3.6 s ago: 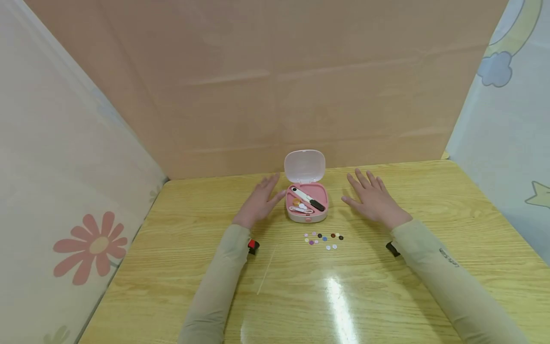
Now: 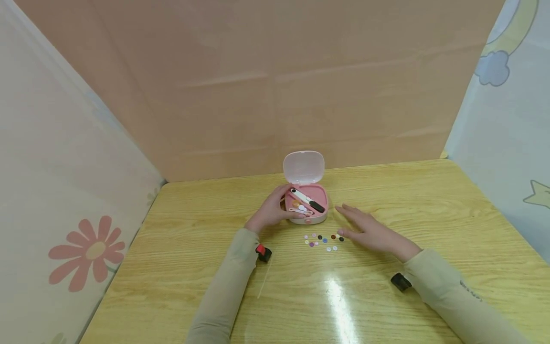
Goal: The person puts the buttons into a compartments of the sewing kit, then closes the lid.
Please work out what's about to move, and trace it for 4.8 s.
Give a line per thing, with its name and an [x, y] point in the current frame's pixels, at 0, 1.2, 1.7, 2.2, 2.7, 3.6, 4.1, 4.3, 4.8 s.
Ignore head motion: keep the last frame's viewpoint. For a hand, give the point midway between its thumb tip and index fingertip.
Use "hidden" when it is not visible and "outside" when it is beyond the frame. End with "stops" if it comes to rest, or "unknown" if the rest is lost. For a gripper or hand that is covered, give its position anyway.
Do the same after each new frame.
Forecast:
right hand: [343, 220] [346, 234] [349, 240] stops

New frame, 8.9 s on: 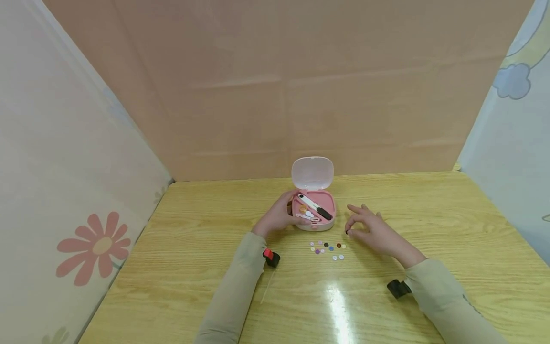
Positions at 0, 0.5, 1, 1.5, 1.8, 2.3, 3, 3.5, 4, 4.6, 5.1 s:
black button: [347, 232] [346, 227] [343, 219] [340, 214] [339, 211] [335, 206] [330, 205] stops
right hand: [354, 235] [353, 231] [351, 223] [347, 216] [345, 212] [341, 208] stops

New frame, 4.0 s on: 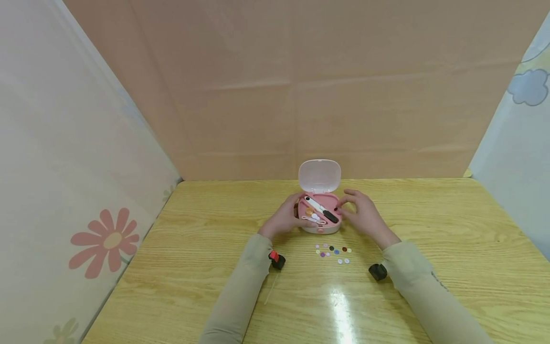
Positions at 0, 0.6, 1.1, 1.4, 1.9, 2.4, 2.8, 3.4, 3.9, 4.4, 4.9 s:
right hand: [344, 211] [344, 211] [346, 211] [349, 212] [356, 218] [359, 227] [359, 232] [356, 239] [355, 241] [352, 245] [351, 246]

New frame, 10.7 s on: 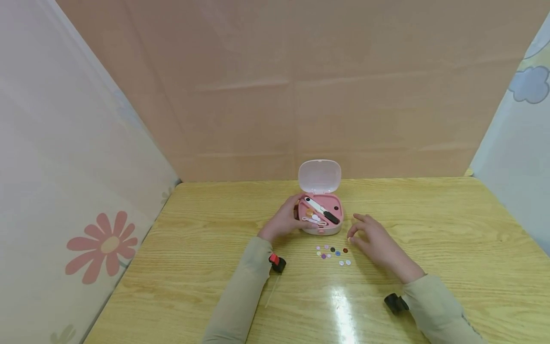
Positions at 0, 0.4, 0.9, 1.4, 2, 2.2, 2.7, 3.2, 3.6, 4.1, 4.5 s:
cream button: [350, 239] [347, 227] [344, 213] [341, 208] [338, 209] stops
right hand: [357, 241] [355, 229] [352, 215] [349, 212] [344, 210] [343, 211] [343, 206] [350, 203] [356, 210] [357, 223] [355, 233]

